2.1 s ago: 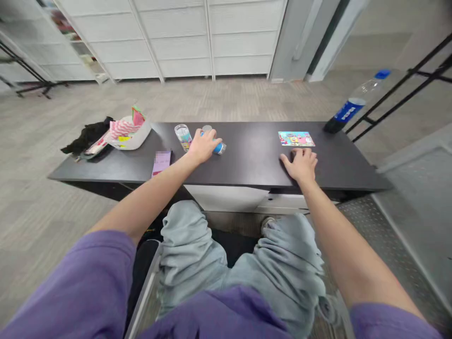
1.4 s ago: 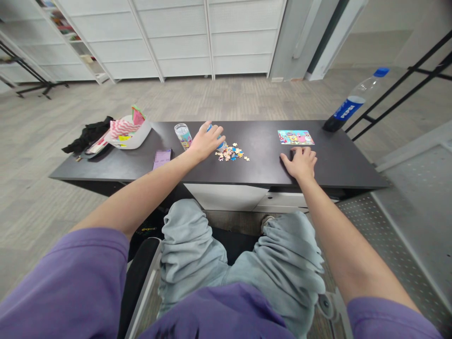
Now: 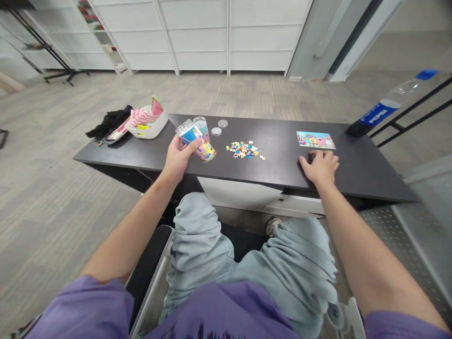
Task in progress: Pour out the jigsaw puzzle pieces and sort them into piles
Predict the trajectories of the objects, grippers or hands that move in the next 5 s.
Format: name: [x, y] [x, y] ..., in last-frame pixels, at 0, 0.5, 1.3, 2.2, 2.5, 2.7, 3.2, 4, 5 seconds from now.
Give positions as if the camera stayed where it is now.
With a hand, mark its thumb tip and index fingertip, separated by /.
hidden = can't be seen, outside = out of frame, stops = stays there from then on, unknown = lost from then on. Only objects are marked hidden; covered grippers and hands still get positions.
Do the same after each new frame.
clear puzzle tube with blue cartoon label: [196, 140] [166, 125] [184, 125] [186, 121] stops
heap of jigsaw pieces: [244, 150] [244, 150] [244, 150] [257, 143] [257, 137] [252, 135] [253, 135] [258, 132] [258, 132]
left hand: [202, 142]/[194, 136] [179, 128]/[163, 120] [186, 123]/[177, 117] [259, 147]/[255, 136] [258, 140]/[254, 130] [255, 141]/[244, 123] [249, 144]/[250, 135] [254, 144]/[254, 144] [260, 138]/[258, 137]
right hand: [301, 159]/[311, 154] [300, 159]/[311, 154] [300, 160]/[311, 156] [273, 136]/[277, 130] [258, 140]/[263, 139] [259, 159]/[260, 147] [259, 153]/[263, 147] [261, 146]/[264, 147] [259, 143]/[263, 146]

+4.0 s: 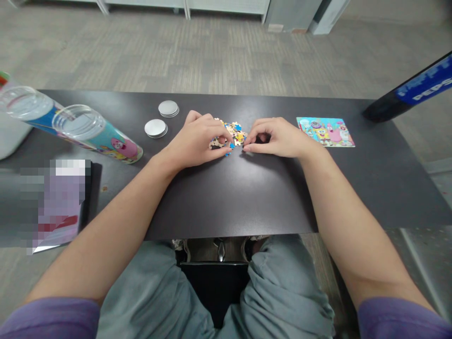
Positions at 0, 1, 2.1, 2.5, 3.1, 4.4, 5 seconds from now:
blue jigsaw piece: [227, 153] [227, 153] [238, 158] [231, 174] stops
blue jigsaw piece: hidden [241, 144] [258, 149] [261, 151] [268, 151] stops
left hand: [228, 149]/[228, 146] [238, 140]/[235, 135] [239, 156]/[237, 156] [234, 170]/[233, 165] [225, 156]/[225, 149] [233, 154]/[212, 147] [187, 164]/[180, 147]
right hand: [242, 151]/[246, 149] [238, 153]/[245, 151] [256, 155]/[261, 153] [258, 155]/[266, 149] [256, 148]/[262, 139] [231, 153]/[243, 128] [251, 149]/[261, 120]

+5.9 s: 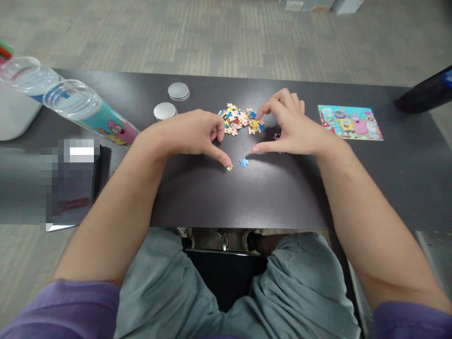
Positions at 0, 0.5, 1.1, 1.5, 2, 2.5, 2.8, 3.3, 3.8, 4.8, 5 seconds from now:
blue and orange jigsaw piece: hidden hidden [223, 128] [223, 128] [221, 127] [230, 153] [230, 153] [226, 158] stops
left hand: [227, 164]/[214, 140] [224, 134]/[215, 124] [223, 137]/[216, 127] [217, 134]/[217, 127] [216, 133]/[221, 123] [228, 142]/[230, 134] [216, 132]/[211, 125] [220, 136]/[211, 126] [222, 130]/[216, 125] [212, 123]/[211, 119] [213, 129]/[212, 121]
right hand: [247, 153]/[253, 121] [232, 160]/[237, 130] [246, 134]/[250, 121] [246, 134]/[250, 121] [247, 134]/[249, 120] [246, 133]/[249, 120] [242, 138]/[241, 134] [236, 158]/[229, 152] [238, 149]/[234, 136] [239, 148]/[245, 147] [238, 150]/[244, 149]

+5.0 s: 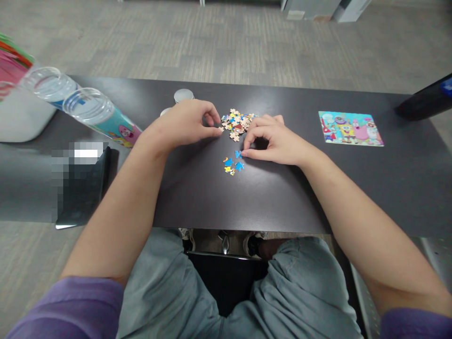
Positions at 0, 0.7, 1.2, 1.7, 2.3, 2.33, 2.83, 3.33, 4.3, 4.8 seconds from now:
left hand: [216, 134]/[215, 126] [223, 150]/[224, 143] [232, 148]/[224, 140] [230, 145]/[228, 142] [232, 142]/[233, 142] [232, 143]/[233, 143] [231, 134]/[225, 129] [233, 137]/[231, 122] [231, 136]/[234, 128] [231, 136]/[231, 131]
right hand: [240, 154]/[247, 153] [240, 141]/[246, 141] [235, 140]/[239, 140] [234, 144]/[239, 144] [247, 125]/[250, 128] [247, 123]/[250, 127] [238, 144]/[245, 122] [262, 129]/[266, 122] [261, 127]/[265, 129] unknown

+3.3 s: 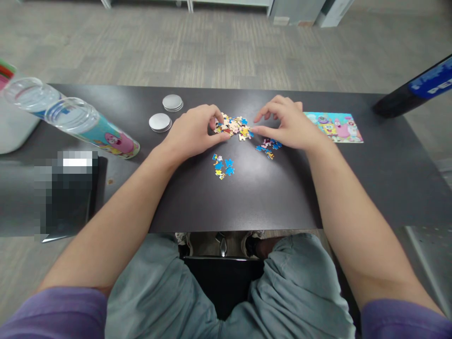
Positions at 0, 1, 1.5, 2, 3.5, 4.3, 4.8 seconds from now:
left hand: [223, 139]/[221, 125] [221, 139]/[223, 130] [221, 139]/[221, 134] [223, 139]/[227, 132] [232, 148]/[234, 146] [235, 152]/[231, 145] [226, 135]/[224, 133]

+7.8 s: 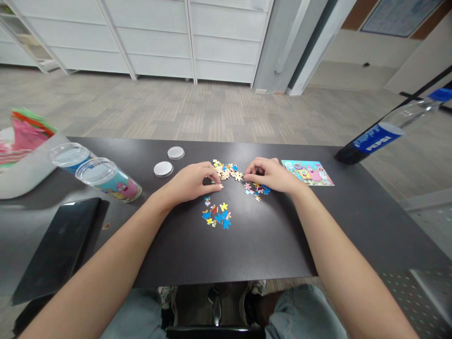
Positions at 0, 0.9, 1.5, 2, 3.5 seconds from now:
left hand: [222, 187]/[217, 188] [219, 197]/[218, 189] [220, 183]/[220, 181] [221, 185]/[221, 183] [227, 190]/[227, 190]

